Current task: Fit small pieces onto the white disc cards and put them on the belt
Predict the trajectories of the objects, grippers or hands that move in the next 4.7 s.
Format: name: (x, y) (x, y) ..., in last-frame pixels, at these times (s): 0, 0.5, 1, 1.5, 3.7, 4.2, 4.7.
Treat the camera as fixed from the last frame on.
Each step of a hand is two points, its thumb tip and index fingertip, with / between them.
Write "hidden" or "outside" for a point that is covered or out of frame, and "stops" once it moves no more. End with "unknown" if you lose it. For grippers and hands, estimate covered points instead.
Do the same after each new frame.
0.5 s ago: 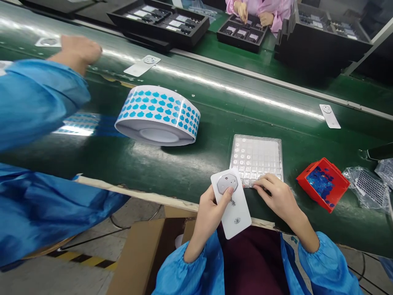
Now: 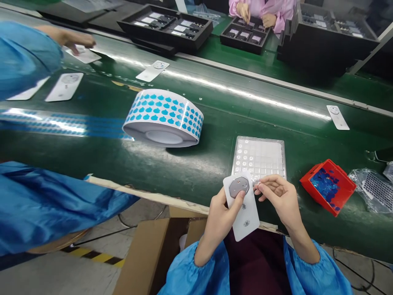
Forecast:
white card with round disc: (241, 206) (243, 205) (243, 204) (244, 204) (298, 105) stops
white card with round disc: (153, 70) (153, 70) (153, 70) (153, 70) (183, 63) (217, 91) (296, 158)
left hand: (243, 190)/(242, 192) (245, 190)/(245, 192) (243, 191)/(245, 190) (244, 191)/(246, 182) (204, 60)/(196, 57) (219, 50)/(212, 49) (276, 174)/(282, 161)
right hand: (260, 184)/(260, 182) (254, 185)/(253, 186) (249, 186)/(249, 187) (250, 187)/(250, 188) unknown

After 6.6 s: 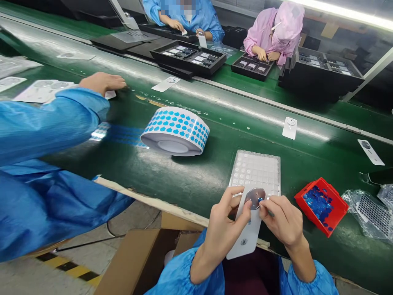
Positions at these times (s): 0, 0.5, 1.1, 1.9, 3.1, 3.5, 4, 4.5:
white card with round disc: (247, 222) (250, 216) (227, 209) (230, 214) (239, 216) (240, 217) (240, 219) (243, 211)
left hand: (250, 201)/(247, 197) (246, 201)/(243, 197) (225, 186)/(218, 186) (229, 191)/(223, 191) (236, 198)/(233, 195) (237, 200)/(234, 196) (237, 205)/(237, 202) (242, 189)/(234, 187)
right hand: (264, 204)/(259, 206) (283, 206)/(282, 211) (321, 207)/(320, 200) (254, 193)/(252, 198) (246, 196)/(246, 197) (245, 196)/(248, 197) (247, 198)/(257, 201) (251, 199)/(252, 205)

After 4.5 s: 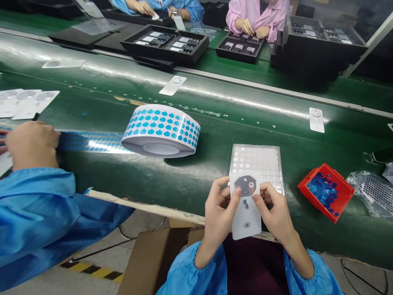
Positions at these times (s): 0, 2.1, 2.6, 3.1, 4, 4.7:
white card with round disc: (246, 205) (255, 106) stops
white card with round disc: (173, 84) hidden (236, 203) (256, 219) (255, 213) (211, 194)
left hand: (241, 186)/(234, 184) (164, 167)/(196, 163) (240, 196)/(256, 188) (263, 217)/(270, 210) (262, 212)/(264, 222) (217, 188)/(223, 181)
right hand: (252, 195)/(254, 200) (215, 87)/(215, 87) (257, 194)/(248, 184) (276, 195)/(271, 200) (271, 196)/(267, 201) (329, 194)/(327, 195)

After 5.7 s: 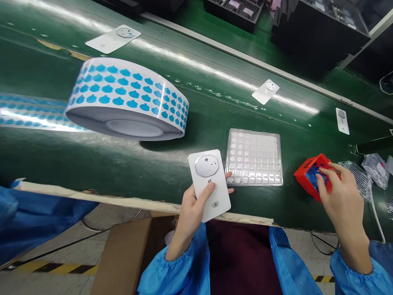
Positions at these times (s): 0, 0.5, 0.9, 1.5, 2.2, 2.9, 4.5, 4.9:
white card with round disc: (209, 185) (212, 185) (213, 186) (232, 193) (234, 193) (235, 190) (246, 87) (246, 87)
white card with round disc: (114, 39) (114, 39) (114, 39) (114, 39) (114, 39) (114, 39) (114, 39) outside
left hand: (218, 179)/(221, 171) (217, 180)/(221, 172) (219, 182)/(222, 172) (241, 191)/(245, 184) (244, 193)/(249, 193) (246, 197)/(250, 208) unknown
right hand: (319, 176)/(317, 170) (247, 185)/(245, 184) (251, 183)/(249, 187) (254, 179)/(252, 176) (249, 178)/(249, 178) (248, 181)/(255, 182) (203, 62)/(209, 51) (167, 66)/(171, 64)

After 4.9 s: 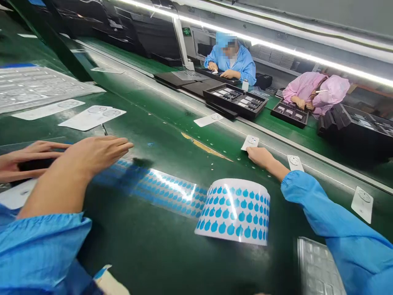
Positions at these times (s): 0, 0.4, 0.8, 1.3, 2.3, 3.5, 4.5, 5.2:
white card with round disc: (250, 144) outside outside outside outside outside outside outside
left hand: (212, 183)/(220, 203) outside/(328, 292) outside outside outside outside outside outside
right hand: (247, 154)/(249, 152) outside outside outside outside outside outside outside

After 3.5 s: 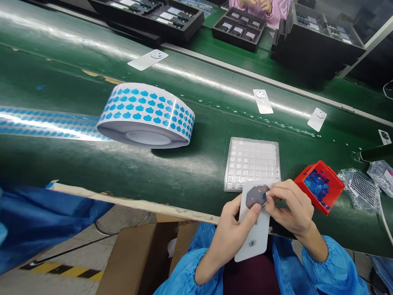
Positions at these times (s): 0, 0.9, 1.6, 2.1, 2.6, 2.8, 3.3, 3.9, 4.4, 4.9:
white card with round disc: (254, 220) (251, 217) (250, 220) (251, 213) (248, 217) (240, 211) (214, 198) stops
left hand: (261, 202)/(265, 203) (257, 190)/(252, 205) (254, 213)/(254, 203) (247, 212)/(260, 198) (238, 188)/(249, 186) (229, 183)/(238, 181) (205, 178)/(213, 175) stops
right hand: (268, 193)/(266, 198) (274, 201)/(266, 200) (262, 209)/(257, 216) (264, 208)/(260, 210) unknown

